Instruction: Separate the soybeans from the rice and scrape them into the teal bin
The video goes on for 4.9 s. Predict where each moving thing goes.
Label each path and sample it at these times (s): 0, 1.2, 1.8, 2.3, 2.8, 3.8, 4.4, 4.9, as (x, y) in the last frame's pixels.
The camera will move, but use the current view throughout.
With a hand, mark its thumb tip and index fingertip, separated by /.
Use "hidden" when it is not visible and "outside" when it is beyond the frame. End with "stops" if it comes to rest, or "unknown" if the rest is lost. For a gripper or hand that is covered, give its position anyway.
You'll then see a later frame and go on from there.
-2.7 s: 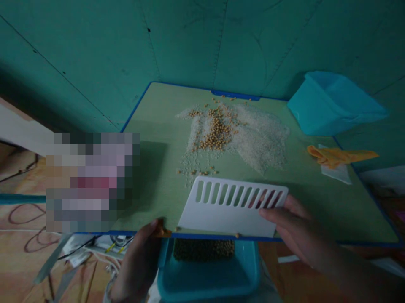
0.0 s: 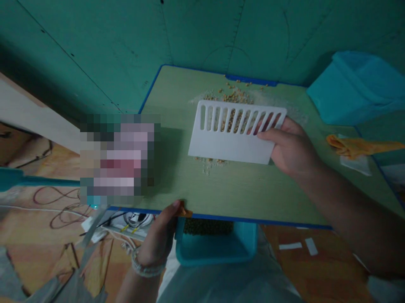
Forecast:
white slotted plastic scraper: (236, 132) (205, 148) (211, 154) (220, 167) (255, 189) (273, 143) (260, 154) (257, 165)
left hand: (180, 201)/(183, 203) (180, 201)/(183, 203) (178, 199)/(184, 197) (179, 200)/(187, 196) (179, 201)/(180, 206) (179, 201)/(178, 203) (178, 200)/(177, 200) unknown
right hand: (257, 136)/(262, 126) (228, 143)/(226, 136) (235, 143)/(234, 138) (245, 155)/(243, 149) (279, 184)/(276, 176) (299, 146)/(303, 134) (287, 155)/(288, 146) (282, 165)/(282, 157)

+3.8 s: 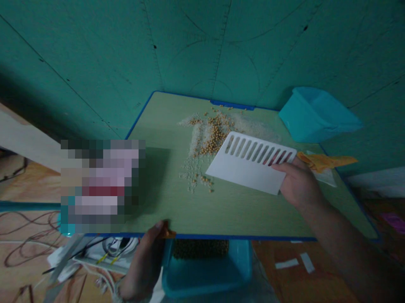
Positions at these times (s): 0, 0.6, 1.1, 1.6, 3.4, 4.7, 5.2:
white slotted plastic scraper: (251, 162) (241, 173) (238, 183) (236, 198) (233, 165) (213, 190) (227, 206)
right hand: (271, 165)/(274, 155) (262, 173)/(263, 165) (259, 182)/(259, 175) (259, 197)/(256, 191) (252, 167)/(254, 160) (235, 183)/(232, 177) (250, 202)/(246, 195)

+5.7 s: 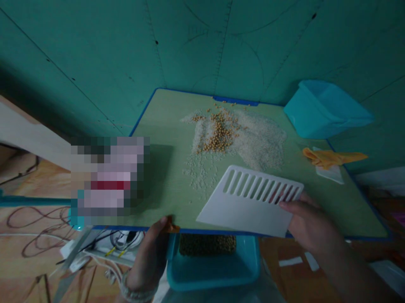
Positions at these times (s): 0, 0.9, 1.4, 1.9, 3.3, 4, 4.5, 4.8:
white slotted plastic scraper: (253, 202) (225, 183) (271, 175) (278, 161) (246, 138) (246, 162) (247, 173) (256, 183)
left hand: (167, 214)/(166, 208) (168, 215)/(169, 215) stops
right hand: (278, 200)/(273, 192) (237, 197)/(233, 191) (282, 182)/(280, 179) (293, 165)/(291, 160) (264, 145)/(264, 143) (267, 167)/(263, 167) (269, 178)/(266, 177) (279, 189)/(273, 187)

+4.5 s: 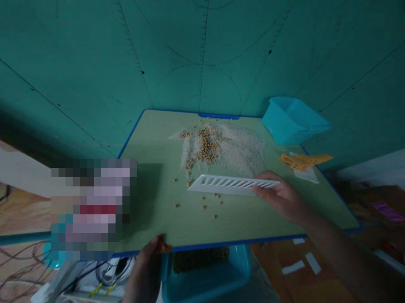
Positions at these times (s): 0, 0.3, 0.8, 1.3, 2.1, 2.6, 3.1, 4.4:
white slotted plastic scraper: (232, 185) (241, 194) (252, 189) (233, 211) (248, 179) (237, 191) (227, 214) (231, 219)
left hand: (157, 234)/(158, 230) (162, 236)/(162, 236) (161, 236)/(162, 234) (161, 237)/(162, 240) (161, 237)/(159, 234) (159, 234)/(164, 233) (159, 235)/(160, 241) (161, 237)/(161, 240)
right hand: (252, 188)/(249, 187) (260, 197)/(256, 196) (270, 189)/(265, 183) (252, 205)/(247, 201) (265, 176)/(265, 170) (255, 185)/(250, 181) (246, 204)/(240, 204) (251, 203)/(247, 204)

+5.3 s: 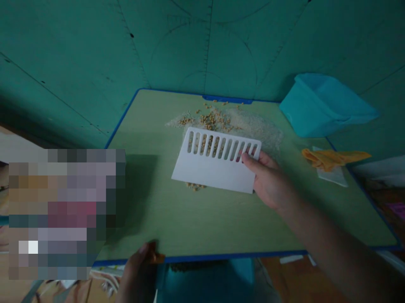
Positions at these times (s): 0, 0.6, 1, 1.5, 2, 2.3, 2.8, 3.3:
white slotted plastic scraper: (218, 160) (218, 167) (216, 172) (214, 181) (214, 195) (217, 206) (219, 222) (217, 223)
left hand: (153, 243)/(151, 246) (155, 243)/(151, 246) (156, 244)/(150, 245) (157, 244)/(153, 247) (154, 243)/(152, 246) (156, 244)/(154, 243) (152, 248)/(154, 250) (158, 250)/(156, 253)
right hand: (241, 154)/(238, 151) (241, 160)/(238, 155) (238, 164)/(235, 158) (234, 175)/(233, 166) (236, 190)/(236, 179) (239, 203)/(241, 195) (240, 214)/(243, 208) (242, 215)/(240, 202)

